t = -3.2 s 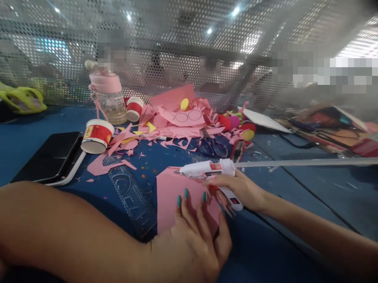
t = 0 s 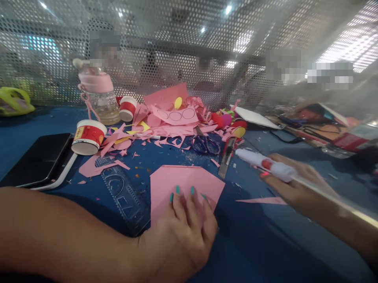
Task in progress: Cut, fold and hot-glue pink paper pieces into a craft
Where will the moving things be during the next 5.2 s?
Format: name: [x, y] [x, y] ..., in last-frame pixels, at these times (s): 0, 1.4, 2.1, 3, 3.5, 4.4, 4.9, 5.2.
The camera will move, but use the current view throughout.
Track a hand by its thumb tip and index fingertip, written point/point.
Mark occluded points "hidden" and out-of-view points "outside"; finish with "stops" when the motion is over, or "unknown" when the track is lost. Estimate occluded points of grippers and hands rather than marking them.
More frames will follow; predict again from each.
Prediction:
large pink paper cutout: [180, 204] [184, 209] stops
left hand: [195, 223]/[205, 202] [200, 200]/[185, 173] [203, 200]/[185, 175] [198, 199]/[186, 175] [197, 200]/[183, 179] [196, 198]/[191, 180] [189, 195]/[198, 184] [196, 197]/[196, 180]

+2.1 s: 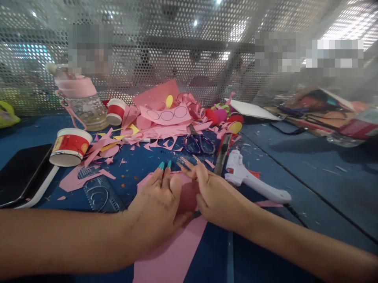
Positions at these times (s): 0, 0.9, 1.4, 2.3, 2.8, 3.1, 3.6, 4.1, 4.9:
large pink paper cutout: [174, 220] [174, 221] [175, 221] [175, 223] [173, 224] [173, 223] [167, 201] [170, 221] [169, 205]
white hot glue gun: [244, 174] [244, 174] [244, 174] [244, 174] [244, 174] [244, 174] [244, 174] [244, 174] [238, 169]
left hand: [194, 208]/[176, 180] [190, 207]/[176, 180] [188, 208]/[173, 185] [186, 207]/[181, 187] [179, 205]/[187, 191] [187, 205]/[186, 186] [202, 243]/[214, 236] [166, 133]/[176, 125] [204, 243]/[217, 221]
right hand: [200, 190]/[184, 180] [199, 190]/[182, 178] [201, 192]/[181, 173] [200, 193]/[182, 172] [203, 198]/[183, 167] [199, 193]/[183, 167] [193, 189]/[173, 177] [206, 182]/[199, 176] [244, 173]/[242, 174]

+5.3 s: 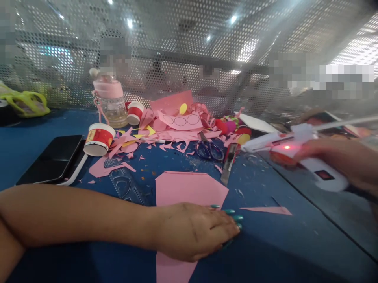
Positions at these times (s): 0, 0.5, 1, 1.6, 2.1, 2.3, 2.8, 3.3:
white hot glue gun: [297, 144] [208, 164] [203, 167] [204, 169] [204, 170] [208, 171] [209, 174] [210, 174]
left hand: [222, 248]/[237, 230] [231, 264]/[240, 257] [226, 269]/[247, 270] [236, 275]/[244, 266] unknown
right hand: [287, 153]/[285, 152] [207, 173]/[209, 189] [202, 177]/[207, 192] [201, 179]/[208, 190] [201, 181]/[206, 194] [204, 181]/[211, 195] [203, 186]/[214, 199] [206, 184]/[212, 197]

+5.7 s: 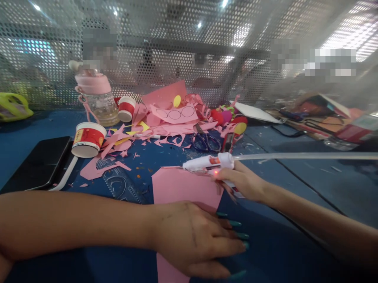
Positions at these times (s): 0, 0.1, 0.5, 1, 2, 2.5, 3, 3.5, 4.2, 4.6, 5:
large pink paper cutout: [183, 197] [183, 197] [181, 197] [179, 196] [179, 198] [177, 195] [189, 208] [187, 209] [187, 210] [187, 209] [187, 205]
white hot glue gun: [216, 164] [217, 163] [238, 164] [249, 162] [258, 161] [253, 167] stops
left hand: [232, 281]/[245, 248] [232, 280]/[244, 248] [231, 281]/[245, 247] [228, 268]/[230, 206] [225, 281]/[240, 225] [225, 235]/[220, 178] [212, 207]/[197, 158] [207, 206]/[196, 161] [207, 205]/[198, 161] [208, 207]/[199, 163] [205, 211]/[204, 167]
right hand: [214, 175]/[222, 184] [216, 175]/[223, 182] [232, 174]/[241, 184] [239, 170]/[245, 184] [261, 168]/[263, 166] [232, 175]/[217, 145] [209, 184]/[197, 154] [210, 183]/[195, 156] [209, 185]/[194, 157] [211, 186]/[194, 154] [212, 188]/[195, 156]

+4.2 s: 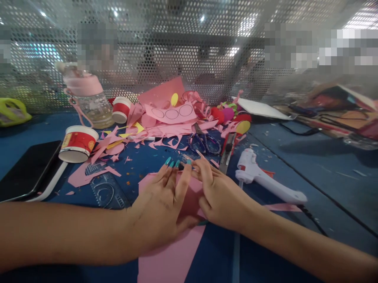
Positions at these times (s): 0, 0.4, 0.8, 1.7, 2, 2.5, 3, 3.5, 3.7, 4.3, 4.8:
large pink paper cutout: [176, 223] [176, 222] [177, 217] [175, 220] [175, 219] [175, 220] [174, 221] [174, 219] [174, 218] [172, 217] [171, 218]
left hand: [200, 217]/[190, 166] [201, 219]/[191, 169] [198, 224]/[196, 175] [200, 230]/[194, 173] [199, 227]/[192, 174] [199, 227]/[191, 174] [199, 234]/[189, 178] [171, 188]/[169, 153] [167, 186]/[168, 158] [167, 171]/[162, 170] [169, 173]/[167, 172]
right hand: [204, 194]/[187, 161] [205, 194]/[186, 158] [206, 196]/[187, 160] [204, 195]/[188, 160] [205, 195]/[188, 158] [206, 195]/[187, 159] [205, 197]/[185, 163] [205, 186]/[200, 145] [205, 184]/[198, 149] [207, 180]/[207, 154] [207, 181]/[203, 150]

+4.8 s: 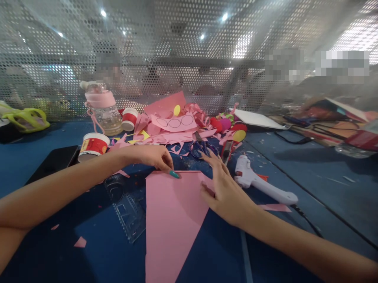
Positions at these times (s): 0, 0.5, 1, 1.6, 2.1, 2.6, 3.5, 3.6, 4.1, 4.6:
large pink paper cutout: [174, 215] [175, 210] [175, 206] [183, 204] [178, 209] [179, 205] [176, 198] stops
white hot glue gun: [252, 178] [252, 178] [252, 178] [252, 178] [246, 176] [230, 173] [193, 166] [193, 168] stops
left hand: [173, 175]/[171, 174] [176, 175]/[171, 174] [175, 174]/[171, 173] [180, 167]/[171, 169] [203, 261]/[210, 204] [205, 257]/[229, 240] [198, 248]/[227, 247] [199, 250]/[226, 248] [199, 257]/[229, 252] [200, 259]/[230, 253]
right hand: [206, 183]/[203, 155] [206, 180]/[203, 160] [208, 178]/[205, 158] [218, 177]/[212, 156] [255, 184]/[256, 177] unknown

